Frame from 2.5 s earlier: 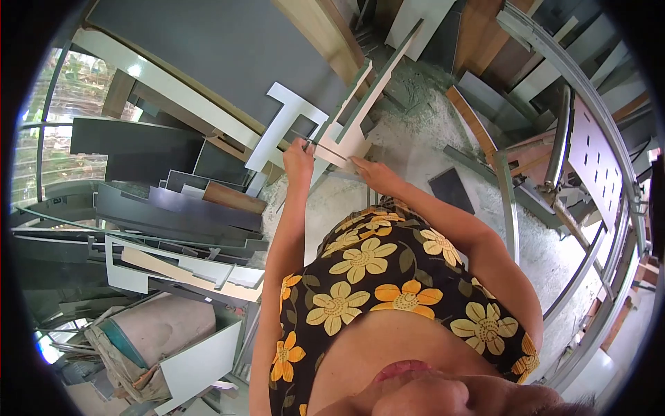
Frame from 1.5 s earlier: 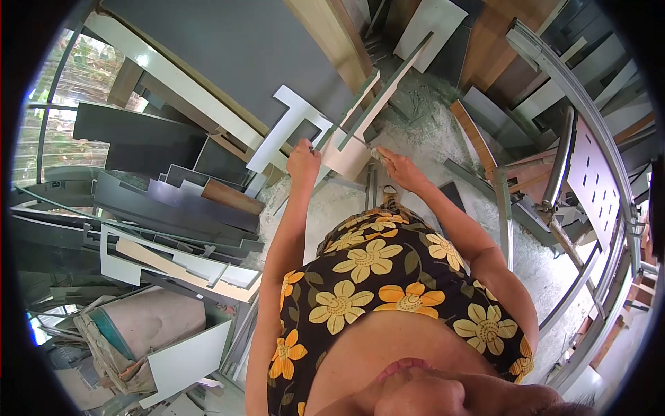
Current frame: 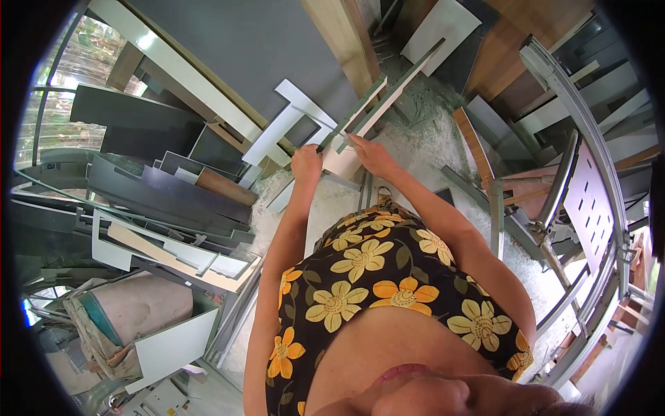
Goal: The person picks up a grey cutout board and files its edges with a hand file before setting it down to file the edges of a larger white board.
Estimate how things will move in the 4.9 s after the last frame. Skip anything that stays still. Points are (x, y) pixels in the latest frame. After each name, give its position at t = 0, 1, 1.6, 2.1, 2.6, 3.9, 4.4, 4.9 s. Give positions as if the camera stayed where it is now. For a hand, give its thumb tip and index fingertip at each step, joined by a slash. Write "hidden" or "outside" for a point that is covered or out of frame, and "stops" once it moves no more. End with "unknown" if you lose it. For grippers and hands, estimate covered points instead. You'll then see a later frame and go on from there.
large cream cutout board: (348, 144) (352, 142) (354, 141) (353, 140) (351, 139) (358, 134) (361, 133) (354, 137)
hand file with wrapped handle: (322, 123) (377, 123) (349, 113) (384, 110) (383, 109) (367, 68) (367, 66) (385, 120)
right hand: (358, 147)/(351, 135) (400, 148)/(394, 133) (372, 129)/(366, 117) (411, 132)/(403, 115) (410, 132)/(403, 115) (391, 96)/(386, 82) (396, 97)/(387, 82) (406, 150)/(401, 129)

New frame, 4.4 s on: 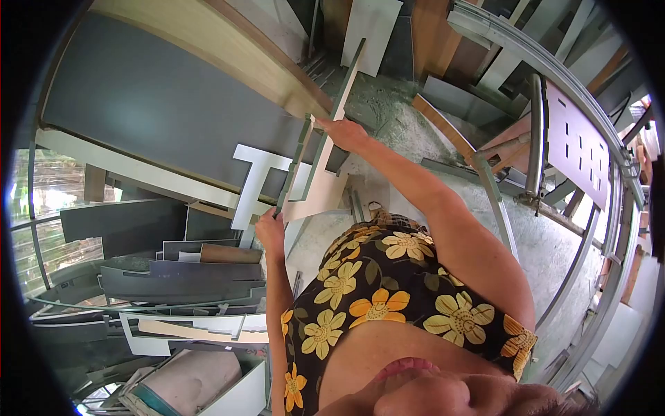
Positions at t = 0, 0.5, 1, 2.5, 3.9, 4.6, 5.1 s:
large cream cutout board: (319, 179) (314, 186) (308, 197) (313, 196) (310, 200) (311, 194) (312, 193)
hand file with wrapped handle: (296, 114) (329, 166) (308, 211) (270, 215) (306, 198) (313, 180) (320, 184)
left hand: (281, 214)/(275, 208) (283, 214)/(276, 207) (281, 217)/(273, 214) (284, 222)/(281, 222) stops
right hand: (335, 133)/(322, 121) (360, 186)/(348, 169) (342, 224)/(330, 210) (311, 231)/(302, 218) (341, 212)/(331, 201) (343, 193)/(333, 180) (356, 196)/(345, 182)

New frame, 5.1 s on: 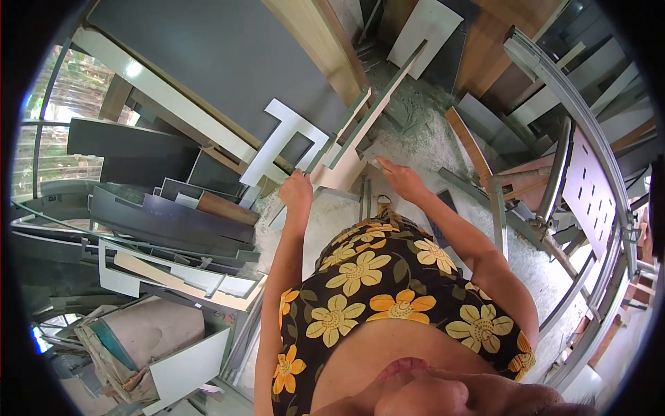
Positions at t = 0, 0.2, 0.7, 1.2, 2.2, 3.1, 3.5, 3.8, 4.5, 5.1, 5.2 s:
hand file with wrapped handle: (355, 150) (367, 137) (333, 124) (373, 124) (386, 105) (373, 97) (384, 110) (360, 87) (421, 119) (453, 134) (460, 129)
left hand: (308, 175)/(301, 178) (307, 174)/(299, 176) (308, 176)/(300, 176) (306, 174)/(299, 176) (304, 173)/(296, 173) (303, 173)/(296, 174) (306, 174)/(299, 177) (307, 175)/(299, 178) (312, 180)/(303, 177) (308, 166)/(308, 168) (309, 164)/(308, 166)
right hand: (387, 171)/(380, 155) (394, 161)/(387, 144) (362, 140)/(355, 129) (401, 147)/(393, 132) (410, 129)/(403, 112) (399, 118)/(390, 103) (403, 129)/(397, 115) (378, 106)/(372, 93) (419, 149)/(423, 141) (450, 165)/(453, 161) (457, 169)/(461, 166)

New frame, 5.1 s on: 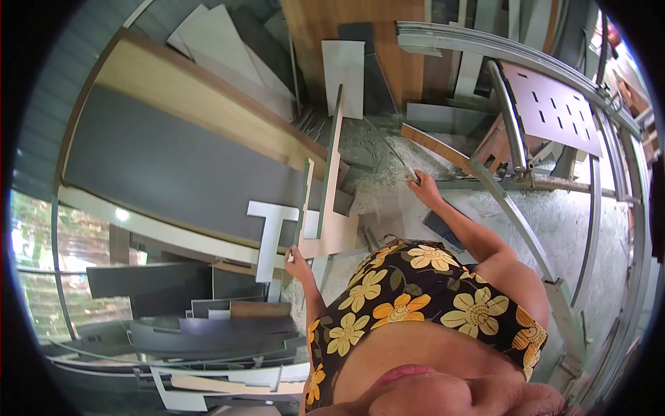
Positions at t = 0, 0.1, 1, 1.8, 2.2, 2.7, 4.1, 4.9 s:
large cream cutout board: (327, 220) (329, 219) (343, 227) (371, 240) (365, 235) (368, 216) (311, 300) (313, 314)
hand file with wrapped handle: (396, 154) (398, 146) (384, 182) (324, 206) (312, 198) (301, 212) (208, 338) (81, 373)
left hand: (295, 246)/(296, 247) (295, 244)/(296, 246) (306, 251)/(304, 252) (336, 223)/(332, 224) (347, 219)/(344, 219) (351, 236)/(341, 232) (291, 303)/(285, 299) (296, 311)/(295, 303)
right hand: (408, 181)/(410, 176) (415, 181)/(418, 176) (413, 212)/(414, 201) (351, 233)/(351, 218) (339, 229)/(344, 214) (342, 237)/(337, 227) (250, 351)/(249, 332) (169, 374)/(167, 334)

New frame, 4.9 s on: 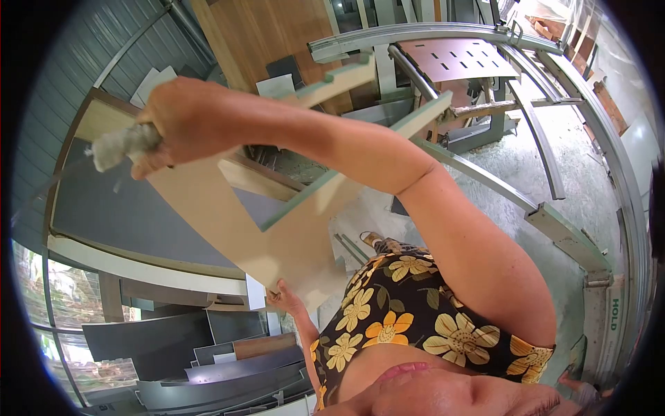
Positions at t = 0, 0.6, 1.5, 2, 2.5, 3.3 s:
large cream cutout board: (281, 234) (298, 166) (360, 79) (333, 84) (333, 78) (345, 55)
hand file with wrapped handle: (73, 166) outside outside (381, 112) (372, 107) (378, 76)
left hand: (278, 279)/(279, 280) (270, 241)/(277, 245) (340, 148)/(343, 159) (332, 122)/(335, 136) (331, 109)/(333, 125) (328, 82)/(329, 101)
right hand: (145, 180)/(157, 153) (186, 14)/(215, 4) outside (394, 139)/(389, 133) (381, 138)/(380, 145) (384, 111)/(383, 114)

